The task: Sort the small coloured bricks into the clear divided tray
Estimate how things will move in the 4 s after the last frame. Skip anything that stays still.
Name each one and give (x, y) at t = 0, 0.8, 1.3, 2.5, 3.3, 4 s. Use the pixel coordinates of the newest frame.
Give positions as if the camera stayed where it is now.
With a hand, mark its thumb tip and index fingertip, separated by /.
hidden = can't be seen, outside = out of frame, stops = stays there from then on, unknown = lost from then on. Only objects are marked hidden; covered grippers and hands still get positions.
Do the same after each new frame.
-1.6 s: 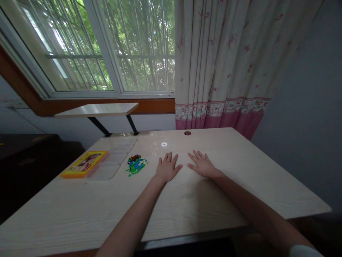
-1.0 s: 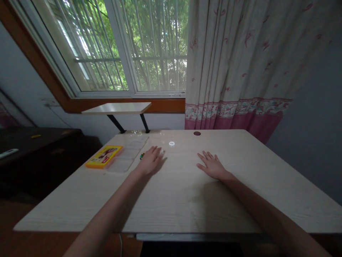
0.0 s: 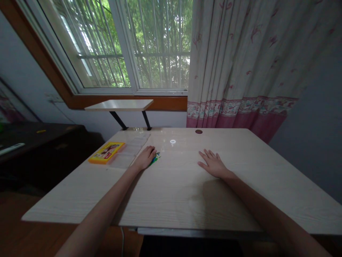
pile of small coloured bricks: (153, 157) (170, 162) (173, 166) (177, 164) (193, 172) (189, 171)
left hand: (156, 150)/(156, 149) (173, 157)/(173, 154) (175, 157)/(175, 154) (180, 174)/(177, 152) (198, 179)/(195, 157) (190, 186)/(189, 157)

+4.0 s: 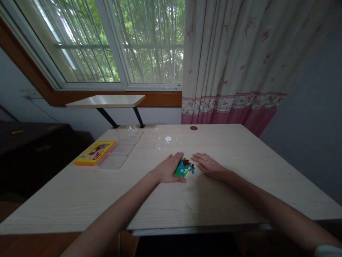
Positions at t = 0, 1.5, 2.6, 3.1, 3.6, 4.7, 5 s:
yellow hinged plastic case: (96, 153) (96, 153) hidden hidden (92, 144) (175, 143) (172, 144)
left hand: (185, 184)/(184, 154) (194, 181)/(193, 160) unknown
right hand: (198, 165)/(191, 159) (197, 169)/(192, 164) (198, 166)/(193, 163) (198, 166)/(193, 163) (197, 166)/(193, 163) (187, 140)/(185, 139) (186, 142)/(187, 136)

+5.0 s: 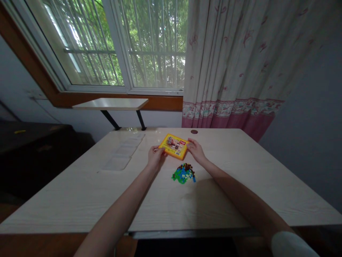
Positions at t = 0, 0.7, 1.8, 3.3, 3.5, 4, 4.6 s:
yellow hinged plastic case: (174, 146) (172, 150) (170, 147) (161, 149) stops
clear hinged plastic box: (115, 164) (115, 164) (115, 164) (115, 164) (115, 164) (117, 161) (155, 145)
left hand: (165, 148)/(160, 147) (165, 158)/(161, 153) (162, 158)/(160, 153) (151, 160)/(150, 154) (144, 155)/(142, 147) (120, 162)/(110, 155) (157, 149)/(153, 137)
right hand: (186, 145)/(187, 139) (181, 159)/(183, 142) unknown

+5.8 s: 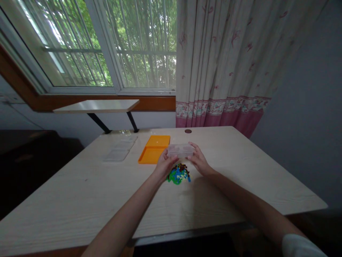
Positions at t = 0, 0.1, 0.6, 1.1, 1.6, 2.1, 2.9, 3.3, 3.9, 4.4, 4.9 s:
clear hinged plastic box: (180, 151) (179, 152) (180, 155) (177, 156) (185, 159) (181, 152) (178, 153) (175, 154) (172, 152) stops
left hand: (178, 156)/(175, 148) (177, 156)/(174, 148) (180, 159)/(176, 151) (183, 162)/(176, 151) (181, 164)/(178, 151) (176, 155)/(170, 145) (165, 164)/(169, 158) (166, 161)/(168, 158) (163, 159)/(165, 157) stops
right hand: (188, 157)/(189, 144) (187, 157)/(188, 143) (185, 160)/(180, 150) (185, 160)/(180, 153) (196, 142)/(192, 146) (192, 153)/(192, 141) (187, 163)/(189, 144) (183, 163)/(185, 142) (180, 160)/(182, 141) stops

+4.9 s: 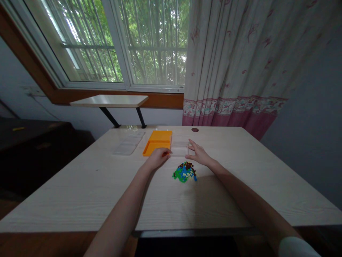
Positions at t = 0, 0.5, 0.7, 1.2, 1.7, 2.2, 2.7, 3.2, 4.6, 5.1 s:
clear hinged plastic box: (125, 149) (125, 149) (125, 149) (159, 140) (191, 151) (190, 153) (190, 157) (186, 158) (191, 154) (194, 149)
left hand: (170, 155)/(172, 153) (147, 144)/(145, 142) (137, 147)/(129, 143) (161, 143)/(156, 136) (188, 154)/(183, 144) (187, 159)/(185, 147) (188, 162)/(183, 151) (189, 163)/(182, 153) (186, 161)/(182, 146) (183, 160)/(180, 143)
right hand: (186, 158)/(189, 139) (188, 154)/(191, 138) (191, 149)/(194, 138) (194, 152)/(198, 138) (192, 159)/(198, 142) (197, 160)/(195, 145) (193, 164)/(189, 153) (194, 163)/(187, 155) (208, 146)/(202, 142) (201, 155)/(205, 136)

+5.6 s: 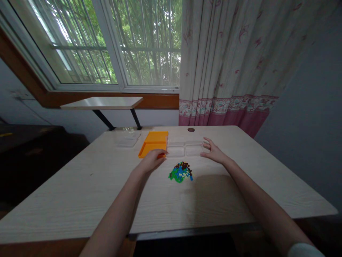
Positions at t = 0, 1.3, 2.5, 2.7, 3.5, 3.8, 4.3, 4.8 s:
clear hinged plastic box: (127, 142) (127, 142) (127, 140) (127, 141) (191, 153) (190, 151) (186, 154) (183, 155)
left hand: (166, 158)/(168, 153) (165, 157)/(166, 155) (138, 142)/(126, 137) (134, 144)/(123, 139) (195, 161)/(185, 145) (186, 161)/(181, 144) (184, 161)/(176, 144) (187, 160)/(183, 150)
right hand: (201, 155)/(204, 139) (199, 157)/(201, 140) (201, 151)/(202, 140) (202, 150)/(202, 140) (188, 163)/(196, 144) (192, 159)/(200, 143) (189, 163)/(187, 148) (192, 162)/(185, 151)

